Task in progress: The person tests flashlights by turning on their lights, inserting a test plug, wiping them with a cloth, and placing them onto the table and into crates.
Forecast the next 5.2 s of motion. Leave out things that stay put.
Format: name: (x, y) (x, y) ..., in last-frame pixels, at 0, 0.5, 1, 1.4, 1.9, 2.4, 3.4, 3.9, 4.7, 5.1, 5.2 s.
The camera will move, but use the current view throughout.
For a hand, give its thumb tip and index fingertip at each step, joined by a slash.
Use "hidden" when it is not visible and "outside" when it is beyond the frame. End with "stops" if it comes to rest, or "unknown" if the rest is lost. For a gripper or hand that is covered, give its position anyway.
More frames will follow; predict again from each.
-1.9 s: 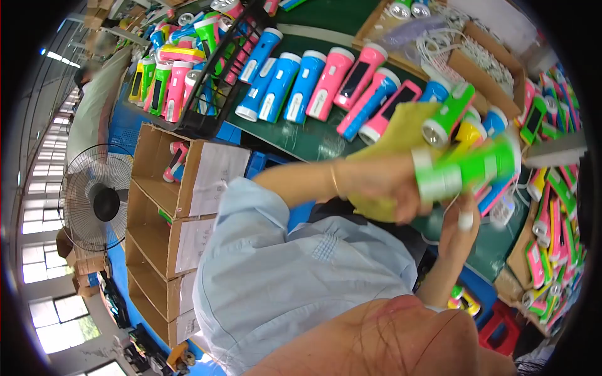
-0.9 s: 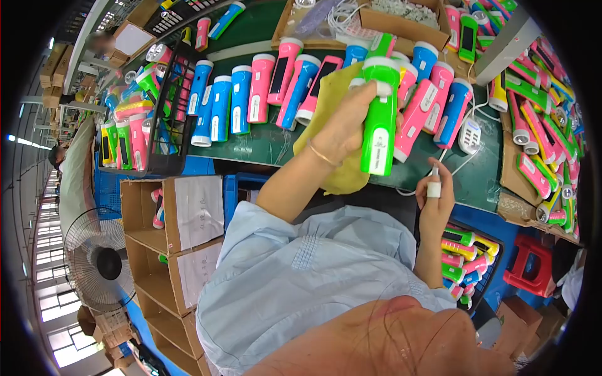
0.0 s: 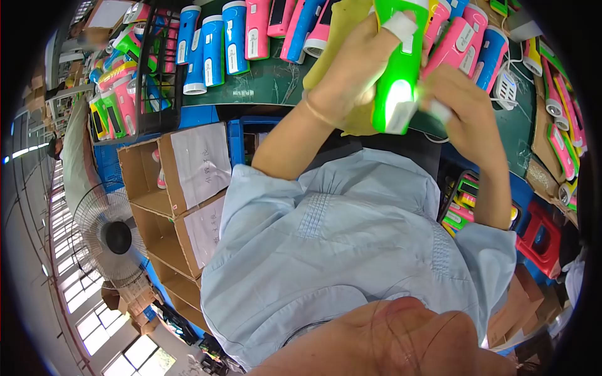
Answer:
green and yellow flashlight: (400, 66) (407, 68) (402, 94) (397, 82) (411, 76) (371, 44) hidden hidden hidden hidden hidden
blue and green flashlight: outside outside outside outside outside outside outside outside hidden (518, 161) (463, 157)
white charging cable with plug: (436, 140) (484, 115) (484, 115) (445, 139) (448, 136) (462, 130) (468, 120) stops
left hand: (407, 15)/(421, 32) (396, 44)/(437, 56) (406, 116)/(418, 61) (420, 78)/(411, 51) (430, 100)/(411, 42) (384, 24)/(385, 15) outside outside outside (433, 126)/(437, 89) (428, 98)/(432, 82)
right hand: (428, 107)/(425, 93) (404, 148)/(422, 116) (397, 142)/(412, 100) (451, 113)/(442, 120) (442, 93)/(436, 89) (496, 97)/(495, 70) unknown

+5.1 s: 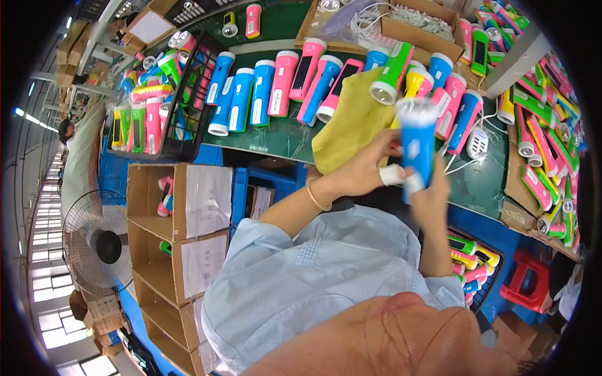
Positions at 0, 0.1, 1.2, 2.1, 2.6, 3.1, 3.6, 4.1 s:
blue and green flashlight: (418, 150) (400, 160) (361, 94) (393, 116) (406, 120) (383, 109) (390, 114) (384, 126)
white charging cable with plug: (454, 167) (454, 167) (421, 190) (407, 174) (423, 170) (437, 166) (437, 166) (416, 187)
left hand: (407, 173)/(414, 148) (404, 154)/(410, 143) (374, 47)/(346, 23) (384, 83)/(394, 87) (388, 85)/(397, 94) (331, 72)/(376, 76) (338, 89)/(388, 89) (401, 123)/(395, 113)
right hand: (404, 176)/(420, 158) (394, 183)/(401, 164) (437, 153)/(433, 146) (405, 143)/(408, 131) (413, 148)/(415, 135) (394, 202)/(391, 192) (384, 159)/(399, 144) (423, 157)/(417, 163)

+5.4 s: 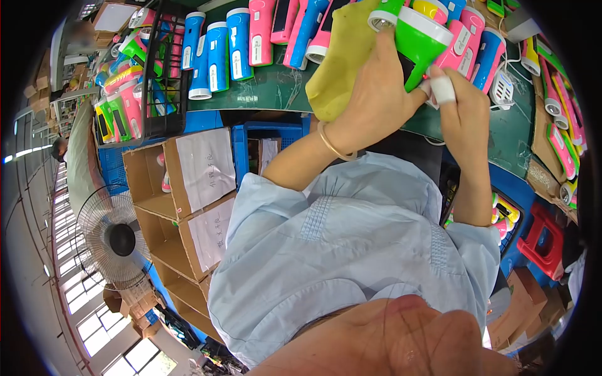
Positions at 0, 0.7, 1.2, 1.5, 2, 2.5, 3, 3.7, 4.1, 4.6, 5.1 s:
blue and green flashlight: (414, 58) (405, 46) hidden hidden hidden hidden hidden hidden hidden hidden hidden
pink and yellow flashlight: hidden hidden outside outside outside (522, 217) (410, 71) (430, 109) (423, 123) (421, 125) (419, 91)
white charging cable with plug: (435, 143) (473, 106) (473, 106) (473, 106) (473, 106) (473, 106) (444, 145) (455, 142) (459, 136) (457, 134) (445, 145)
left hand: (431, 82)/(399, 32) (376, 7)/(399, 7) outside outside outside (432, 160)/(450, 123) (419, 38)/(431, 52) (455, 100)/(452, 87) (445, 133)/(441, 96) (446, 135)/(442, 110) (438, 64)/(448, 66)
right hand: (433, 75)/(434, 81) (410, 90)/(436, 61) unknown

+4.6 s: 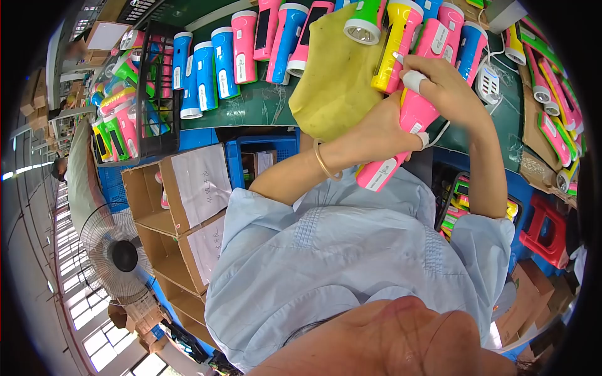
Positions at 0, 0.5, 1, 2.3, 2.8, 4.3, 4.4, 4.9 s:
pink and yellow flashlight: (403, 130) (396, 97) (394, 91) (449, 131) (432, 133) (415, 134) (427, 137) (468, 189)
white charging cable with plug: (438, 135) (427, 146) (424, 147) (487, 130) (470, 102) (444, 154) stops
left hand: (426, 138)/(422, 112) (409, 68)/(421, 68) (397, 49)/(419, 63) (455, 158)/(451, 114) (417, 146)/(432, 112) (427, 99)/(438, 111) (454, 114)/(460, 126) (498, 190)/(492, 189)
right hand: (407, 76)/(406, 72) (444, 118)/(437, 116) (437, 126)/(433, 125) (480, 147)/(467, 132) (460, 119)/(452, 110) (434, 158)/(428, 155) (440, 168)/(434, 155) (463, 207)/(461, 193)

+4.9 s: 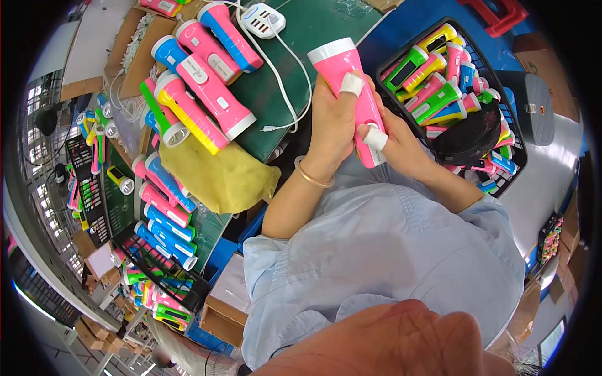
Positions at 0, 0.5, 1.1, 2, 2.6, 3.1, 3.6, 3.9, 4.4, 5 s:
pink and yellow flashlight: (354, 102) (362, 111) (398, 144) (367, 142) (374, 122) (378, 125) (376, 122) (392, 113) (421, 78) hidden
green and yellow flashlight: (120, 180) (120, 180) (120, 180) (120, 180) (120, 180) (120, 180) (120, 180) (120, 180) (120, 180) (122, 160)
left hand: (355, 72)/(358, 75) (366, 86)/(367, 84) (406, 137)/(407, 125) (377, 124)/(379, 117) (379, 101)/(380, 99) (383, 104)/(385, 101) (370, 92)/(385, 99) (379, 112)/(371, 95) (355, 162)/(355, 141) (133, 157)/(127, 172)
right hand: (358, 126)/(355, 112) (365, 126)/(360, 126) (415, 162)/(408, 156) (452, 197)/(451, 195) (377, 146)/(372, 146) (380, 144)/(374, 151) (377, 143)/(369, 148) (392, 131)/(379, 136) (411, 99)/(421, 97) (252, 147)/(253, 145)

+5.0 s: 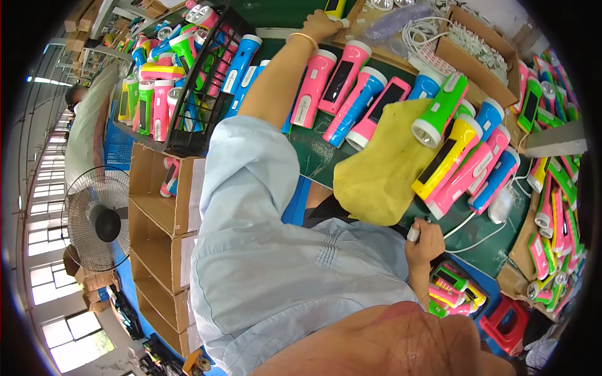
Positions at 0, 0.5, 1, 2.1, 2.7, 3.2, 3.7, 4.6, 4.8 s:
green and yellow flashlight: (335, 8) (375, 118) (399, 215) (409, 176) (417, 186) (426, 201) (421, 197) (421, 211) (426, 208)
white charging cable with plug: (456, 228) (456, 228) (456, 228) (426, 247) (417, 251) (424, 247) (458, 243) (430, 251) (435, 255)
left hand: (344, 25)/(318, 15) (361, 76)/(358, 56) (408, 215)/(422, 205) (434, 168)/(439, 142) (432, 161)/(441, 163) (449, 168)/(453, 160) (407, 129)/(440, 148) (437, 220)/(440, 184) (437, 228)/(443, 175)
right hand: (417, 220)/(419, 220) (433, 240)/(444, 209) (404, 251)/(390, 242) (445, 244)/(443, 232) (433, 213)/(435, 205) (433, 228)/(438, 218) (403, 267)/(404, 264) (445, 230)/(438, 229) (465, 238)/(449, 236)

